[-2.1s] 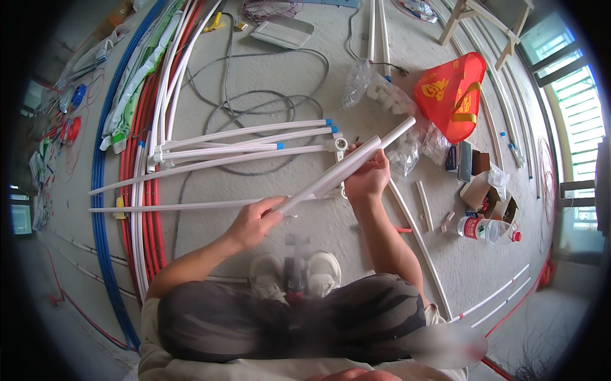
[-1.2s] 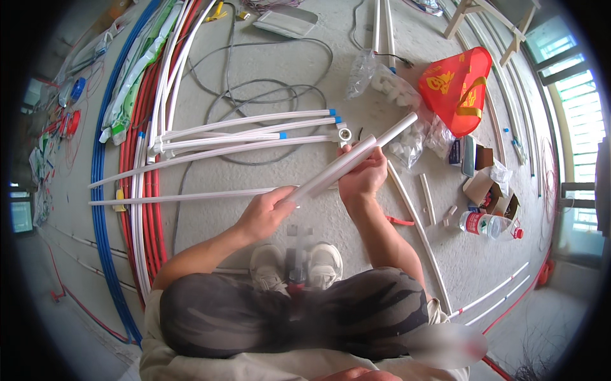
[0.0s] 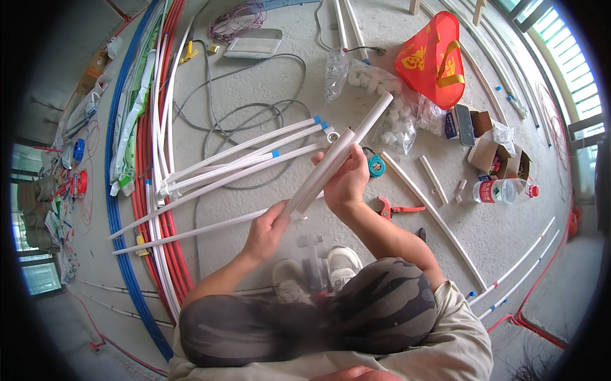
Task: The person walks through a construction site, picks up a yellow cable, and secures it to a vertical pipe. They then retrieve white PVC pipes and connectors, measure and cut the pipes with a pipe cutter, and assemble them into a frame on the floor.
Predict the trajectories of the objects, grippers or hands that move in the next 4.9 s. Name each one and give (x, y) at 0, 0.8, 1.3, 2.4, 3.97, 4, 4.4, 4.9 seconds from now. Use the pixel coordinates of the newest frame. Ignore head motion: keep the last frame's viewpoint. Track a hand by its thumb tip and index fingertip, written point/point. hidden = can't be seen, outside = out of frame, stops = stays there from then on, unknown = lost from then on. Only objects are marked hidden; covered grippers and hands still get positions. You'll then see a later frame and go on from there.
long white PVC pipe: (304, 192) (299, 197) (300, 197) (279, 188) (223, 181) (221, 181) (220, 185) (239, 181)
medium white PVC pipe: (347, 150) (325, 160) (320, 161) (317, 186) (309, 239) stops
red pipe cutter: (391, 210) (391, 210) (391, 210) (391, 210) (362, 215) (361, 214) (357, 221) (330, 219)
left hand: (287, 218)/(292, 202) (292, 216)/(286, 202) (293, 213)/(285, 211) (272, 199)/(268, 214) (201, 161)/(215, 162) (200, 161)/(213, 162) (197, 167)/(209, 167) (235, 166)/(246, 178)
right hand: (356, 146)/(342, 138) (360, 147)/(342, 143) (359, 148)/(344, 145) (363, 211)/(364, 215) (402, 235)/(403, 210) (401, 236)/(402, 210) (393, 240)/(401, 210) (371, 220)/(380, 179)

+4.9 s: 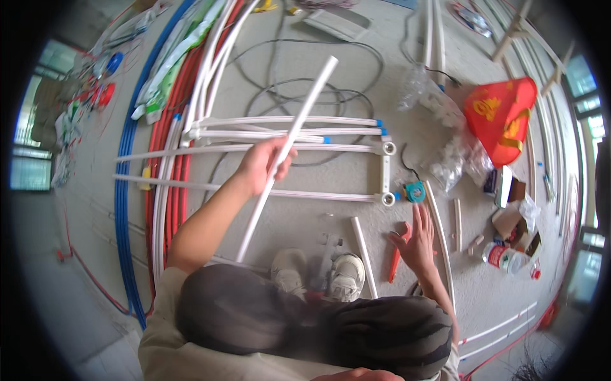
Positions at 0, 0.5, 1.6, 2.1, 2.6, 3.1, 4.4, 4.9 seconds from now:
long white PVC pipe: (284, 154) (324, 201) (330, 178) (329, 169) (321, 158) (288, 146) (314, 157) (338, 177)
red pipe cutter: (401, 248) (401, 248) (401, 248) (401, 248) (401, 248) (401, 248) (408, 245) (363, 202)
left hand: (285, 137)/(292, 155) (326, 190)/(328, 208) (333, 158)/(339, 175) (333, 135)/(343, 138) (323, 122)/(330, 140) (284, 109)/(293, 124) (311, 155)/(311, 169) (347, 180)/(338, 180)

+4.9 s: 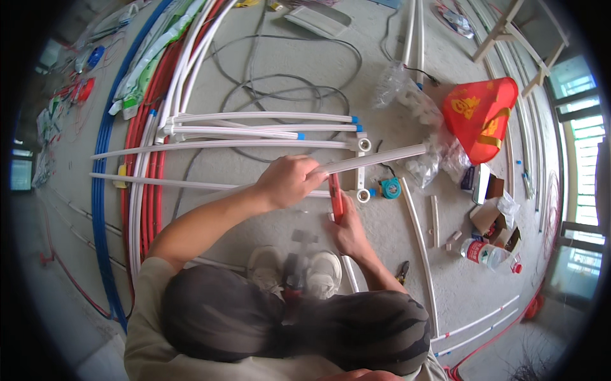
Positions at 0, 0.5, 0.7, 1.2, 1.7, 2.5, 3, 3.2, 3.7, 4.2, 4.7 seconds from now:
long white PVC pipe: (310, 173) (340, 193) (354, 201) (349, 200) (347, 187) (338, 187) (330, 200) (330, 202) (333, 204) (333, 202) (325, 195)
short scuffed white PVC pipe: (435, 221) (435, 221) (435, 221) (435, 221) (435, 221) (399, 199) (390, 202) (391, 203) (395, 206) (391, 210) (409, 222)
red pipe cutter: (336, 198) (362, 212) (373, 219) (367, 217) (383, 243) (386, 256) stops
left hand: (320, 176)/(311, 176) (353, 199)/(349, 197) (361, 207)/(361, 204) (360, 205)/(354, 203) (347, 189)/(333, 195) (342, 189)/(325, 198) (341, 204)/(330, 211) (340, 206)/(330, 213) (337, 209)/(332, 204) (335, 210)/(334, 197) (330, 200)/(325, 192)
right hand: (325, 223)/(335, 189) (337, 236)/(354, 208) (345, 241)/(362, 216) (342, 238)/(358, 215) (367, 252)/(395, 239) (386, 207)/(383, 201) (375, 209)/(373, 198) (376, 210)/(374, 198) (380, 211)/(377, 201) (377, 215)/(374, 209) (386, 228)/(388, 221)

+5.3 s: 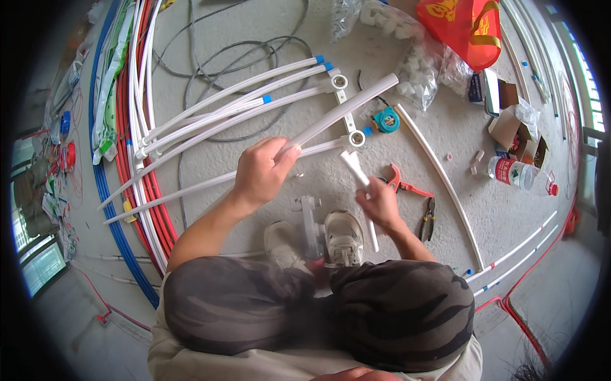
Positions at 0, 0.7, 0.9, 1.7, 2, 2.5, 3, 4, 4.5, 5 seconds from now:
long white PVC pipe: (289, 148) (315, 175) (323, 179) (332, 181) (339, 191) (275, 120) (235, 119) (104, 274) (117, 289) (114, 291)
medium white PVC pipe: (367, 205) (372, 159) (370, 163) (369, 179) (374, 173) (270, 114) (219, 113) (89, 284) (107, 290) (107, 300)
short scuffed white PVC pipe: (357, 171) (402, 147) (399, 151) (396, 160) (392, 166) (410, 151) (388, 123) (270, 183) (172, 194) hidden
left hand: (298, 150)/(290, 153) (308, 169)/(314, 189) (312, 177)/(318, 198) (316, 182)/(325, 202) (316, 194)/(325, 218) (244, 167)/(273, 185) (209, 163)/(243, 176) (102, 282)/(107, 272) (109, 291)/(117, 284) (110, 295)/(119, 287)
right hand: (363, 190)/(367, 187) (399, 144)/(387, 134) (395, 151)/(384, 133) (398, 157)/(385, 137) (390, 162)/(379, 138) (379, 159)/(386, 132) (401, 131)/(364, 126) (270, 172)/(277, 166) (195, 201)/(195, 189) (233, 200)/(240, 196)

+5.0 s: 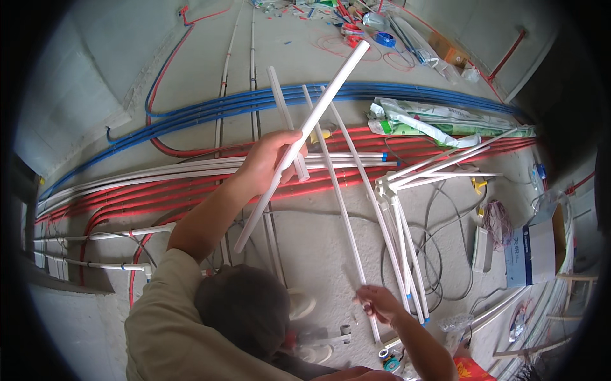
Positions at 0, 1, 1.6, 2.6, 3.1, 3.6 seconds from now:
long white PVC pipe: (298, 143) (279, 125) (332, 156) (420, 295) (377, 336) (392, 308)
medium white PVC pipe: (287, 122) (266, 110) (324, 134) (447, 271) (408, 326) (413, 345)
left hand: (293, 131)/(302, 154) (269, 114)/(283, 133) (333, 145)/(337, 166) (431, 287)/(420, 298) (381, 338)/(369, 338) (394, 312)/(385, 308)
right hand: (360, 291)/(355, 291) (389, 192)/(402, 175) (397, 362)/(390, 348) (383, 354)/(383, 351) (404, 336)/(405, 323) (413, 348)/(412, 343)

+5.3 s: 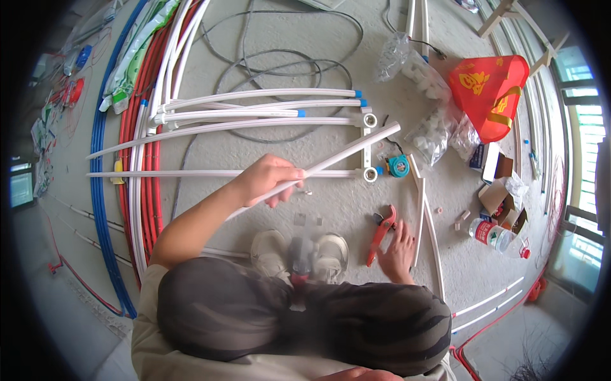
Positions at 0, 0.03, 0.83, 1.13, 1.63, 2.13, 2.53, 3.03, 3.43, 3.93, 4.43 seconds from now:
long white PVC pipe: (305, 174) (305, 175) (312, 124) (324, 145) (322, 167) (323, 168) (326, 163) (327, 160) (337, 154) (301, 187) (290, 106)
red pipe cutter: (384, 231) (383, 231) (363, 197) (346, 178) (345, 186) (345, 186) (347, 179) (347, 176) (347, 172) (366, 209) (364, 238)
left hand: (299, 171)/(295, 186) (300, 168)/(297, 186) (324, 124)/(309, 137) (338, 146)/(327, 149) (330, 172)/(331, 166) (332, 172)/(335, 167) (328, 166)/(333, 162) (330, 162)/(335, 159) (337, 162)/(338, 156) (324, 198)/(324, 191) (298, 120)/(296, 108)
right hand: (379, 245)/(403, 221) (375, 249)/(401, 223) (366, 218)/(368, 203) (338, 203)/(344, 182) (336, 210)/(342, 185) (335, 205)/(342, 190) (333, 202)/(340, 188) (333, 199)/(339, 187) (334, 186)/(337, 185) (341, 215)/(344, 225) (366, 230)/(384, 225)

